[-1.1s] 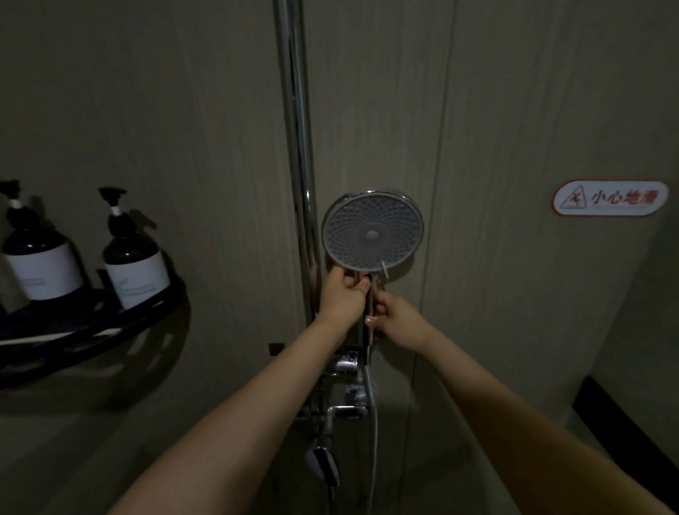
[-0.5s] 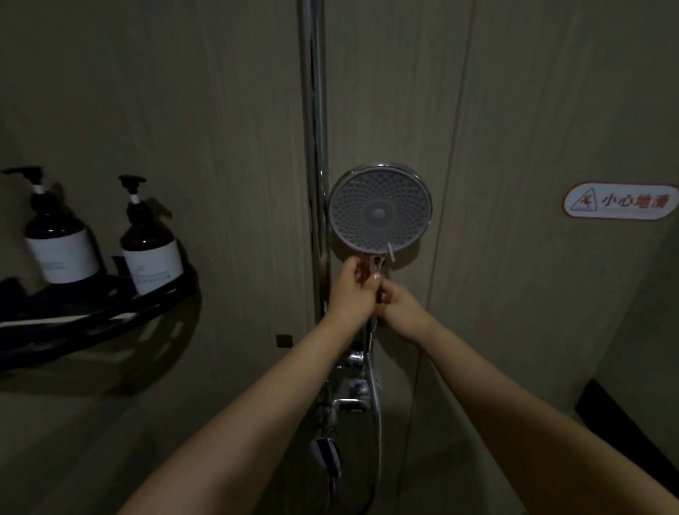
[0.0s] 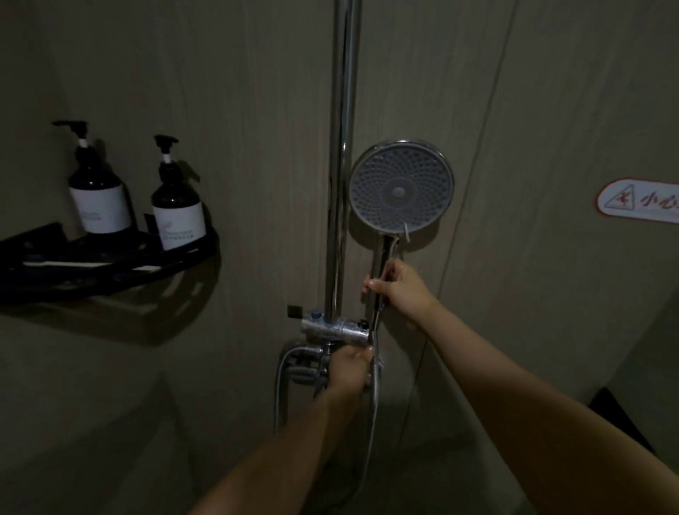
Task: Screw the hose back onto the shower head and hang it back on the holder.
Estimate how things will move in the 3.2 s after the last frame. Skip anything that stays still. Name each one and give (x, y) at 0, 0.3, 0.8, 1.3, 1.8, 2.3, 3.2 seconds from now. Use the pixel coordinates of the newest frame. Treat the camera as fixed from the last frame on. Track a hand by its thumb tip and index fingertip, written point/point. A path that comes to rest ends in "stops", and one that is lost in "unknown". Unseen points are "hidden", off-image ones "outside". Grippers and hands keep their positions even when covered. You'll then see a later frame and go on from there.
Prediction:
round chrome shower head: (398, 204) (408, 202) (397, 201) (403, 202) (390, 218) (392, 228) (381, 227)
silver shower hose: (373, 419) (365, 424) (371, 424) (366, 422) (361, 433) (356, 445) (364, 435)
right hand: (365, 284)/(374, 276) (371, 282)/(374, 275) (362, 265)/(366, 265) (353, 257)/(355, 268) (352, 271)/(352, 277) (351, 282)/(353, 290) (354, 298)/(370, 310)

